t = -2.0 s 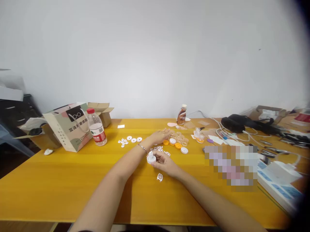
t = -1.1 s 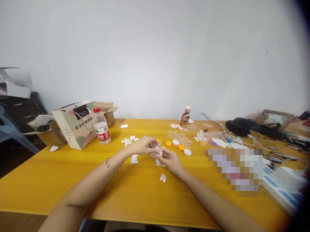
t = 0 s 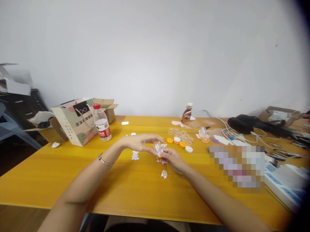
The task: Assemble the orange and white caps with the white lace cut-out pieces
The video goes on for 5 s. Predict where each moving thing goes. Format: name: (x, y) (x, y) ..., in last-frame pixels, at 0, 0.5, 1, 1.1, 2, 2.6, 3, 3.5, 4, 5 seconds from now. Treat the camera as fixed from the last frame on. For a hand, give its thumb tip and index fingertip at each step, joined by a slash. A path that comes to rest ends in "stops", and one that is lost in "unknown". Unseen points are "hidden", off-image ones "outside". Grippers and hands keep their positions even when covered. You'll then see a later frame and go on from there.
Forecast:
orange and white cap with lace insert: (159, 153) (160, 152) (159, 153) (160, 153) (162, 153) (193, 141) (203, 137) (201, 133) stops
clear plastic cover: (157, 148) (159, 148) (159, 149) (159, 150) (161, 150) (192, 137) (202, 132) (201, 131) stops
small white round piece: hidden hidden hidden hidden hidden hidden hidden (131, 141) (149, 166) hidden
white round cap: (138, 137) (138, 137) (138, 137) (138, 137) (138, 137) (138, 137) (138, 137) (138, 137) (138, 137) (150, 166)
left hand: (157, 152)/(164, 145) (158, 153)/(164, 145) (159, 149)/(160, 142) (159, 148)/(159, 145) (164, 151)/(163, 148) (127, 135)/(128, 134) (122, 140)/(122, 137) (134, 143)/(134, 144) (143, 148)/(143, 149) (147, 166)/(149, 167)

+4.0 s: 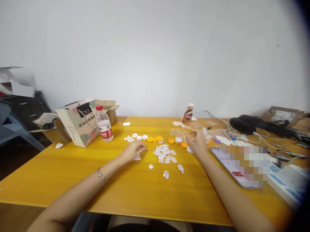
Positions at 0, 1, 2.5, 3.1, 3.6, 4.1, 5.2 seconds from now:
white round cap: (139, 137) (152, 166) (150, 165) (150, 164) (151, 164) (150, 165) (153, 156)
left hand: (145, 148)/(145, 149) (149, 167)/(151, 168) (138, 147)/(138, 147) (147, 159)/(147, 159) (150, 164)/(150, 164) (151, 164)/(150, 164) (152, 157)/(151, 157)
right hand: (188, 135)/(191, 132) (184, 136)/(186, 134) (151, 170)/(150, 164) (152, 169)/(150, 164) (151, 169)/(152, 164) (151, 169)/(152, 165) (152, 161)/(150, 154)

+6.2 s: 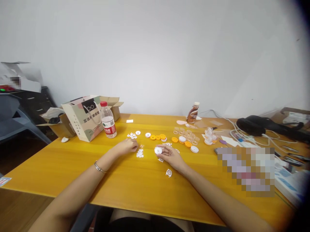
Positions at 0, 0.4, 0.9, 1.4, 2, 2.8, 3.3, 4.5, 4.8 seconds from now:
white round cap: (158, 150) (158, 151) (157, 152) (157, 153) (160, 151) (157, 155) (155, 158) (154, 157) (155, 154)
left hand: (136, 147)/(135, 150) (146, 149)/(148, 149) (154, 153)/(156, 153) (155, 155)/(155, 154) (137, 156)/(137, 152) (147, 151)/(148, 152) (153, 153)/(153, 152) (156, 154)/(153, 151) (152, 146)/(151, 148)
right hand: (158, 155)/(157, 147) (158, 156)/(157, 147) (156, 157)/(155, 149) (156, 157)/(155, 150) (159, 152)/(159, 147) (157, 156)/(154, 150) (156, 159)/(155, 153) (155, 159)/(156, 154) (157, 159)/(157, 151)

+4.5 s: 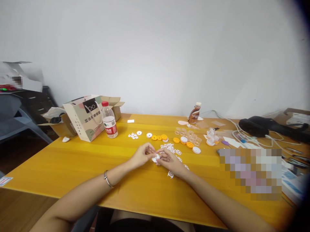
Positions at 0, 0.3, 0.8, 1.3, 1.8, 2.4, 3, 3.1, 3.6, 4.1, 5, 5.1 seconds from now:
white round cap: (156, 158) (156, 154) (160, 150) (160, 149) (161, 148) (160, 151) (160, 148) (161, 148) (163, 149) (163, 151) (162, 154) (162, 154)
orange round cap: (155, 137) (155, 137) (154, 137) (156, 144) (152, 140) hidden hidden hidden (155, 137) stops
orange round cap: (165, 137) (165, 137) (165, 137) (165, 137) (165, 137) (164, 137) (154, 141) (155, 143) (160, 148) (161, 150) stops
left hand: (158, 155)/(154, 152) (153, 146)/(153, 149) (153, 138)/(154, 138) (154, 144)/(153, 144) (154, 143)/(153, 138) (164, 138)/(163, 134) (154, 140)/(158, 136) (154, 143)/(157, 139) (159, 151)/(164, 145) (159, 153)/(162, 146) (159, 156)/(163, 149) (159, 157)/(163, 149)
right hand: (157, 160)/(157, 154) (158, 160)/(158, 151) (161, 154)/(163, 147) (161, 153)/(163, 146) (161, 152)/(163, 146) (160, 154)/(162, 148) (161, 152)/(163, 145) (161, 151)/(163, 145) (161, 152)/(163, 147) (161, 155)/(161, 148) stops

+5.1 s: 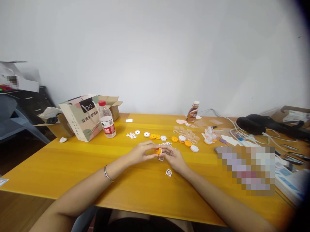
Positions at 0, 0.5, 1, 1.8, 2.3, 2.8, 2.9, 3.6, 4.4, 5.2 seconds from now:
white round cap: (160, 153) (154, 163) (154, 167) stops
orange round cap: (159, 151) (154, 160) (154, 163) stops
white lace cut-out piece: hidden (184, 166) (183, 166) (168, 150) (166, 149) (163, 149) (163, 149) (160, 151) stops
left hand: (157, 156)/(161, 148) (153, 165)/(159, 161) (154, 154)/(160, 151) (156, 153)/(157, 154) (155, 153)/(157, 153) (154, 149)/(155, 148) (155, 148)/(157, 148) (158, 150)/(159, 147) (158, 151)/(161, 148) (157, 152)/(161, 149)
right hand: (160, 155)/(158, 148) (170, 142)/(171, 141) (185, 171)/(185, 163) (166, 153)/(168, 156) (165, 151)/(167, 149) (163, 150)/(163, 151) (163, 150)/(162, 149) (162, 151)/(161, 151) (163, 149)/(161, 148) (161, 153)/(159, 150)

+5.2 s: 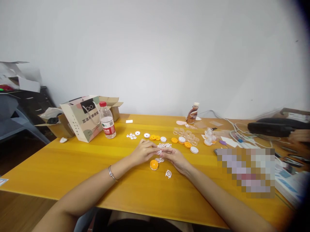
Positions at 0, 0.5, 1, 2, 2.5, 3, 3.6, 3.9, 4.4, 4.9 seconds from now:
white round cap: (154, 168) (154, 168) (154, 168) (154, 168) (154, 168) (154, 168) (154, 167) (154, 167) (154, 167) (161, 166)
orange round cap: (154, 164) (154, 164) (154, 164) (154, 164) (154, 164) (154, 164) (154, 165) (154, 165) (154, 165) (160, 163)
white lace cut-out piece: (160, 152) (164, 148) (162, 149) (160, 152) (159, 151) (160, 149) (154, 160) (154, 161) (154, 161) (162, 159)
white lace cut-out piece: (159, 152) (164, 148) (162, 149) (159, 152) (159, 151) (160, 149) (154, 160) (154, 161) (154, 161) (162, 159)
white lace cut-out piece: hidden (153, 151) (154, 151) (158, 153) (158, 151) (159, 149) (154, 160) (153, 161) (153, 161) (162, 159)
left hand: (157, 153)/(161, 150) (153, 151)/(155, 148) (150, 152)/(150, 151) (158, 154)/(161, 150) (157, 153)/(160, 149) (160, 153)/(161, 147) (156, 161)/(159, 160) (155, 164)/(157, 162) (155, 164)/(156, 163) (171, 134)/(171, 130)
right hand: (161, 154)/(159, 151) (165, 148)/(165, 147) (163, 150)/(164, 150) (160, 155)/(160, 149) (160, 154)/(159, 149) (162, 152)/(162, 149) (154, 171)/(155, 162) (154, 170)/(155, 163) (154, 170)/(155, 164) (162, 168)/(161, 161)

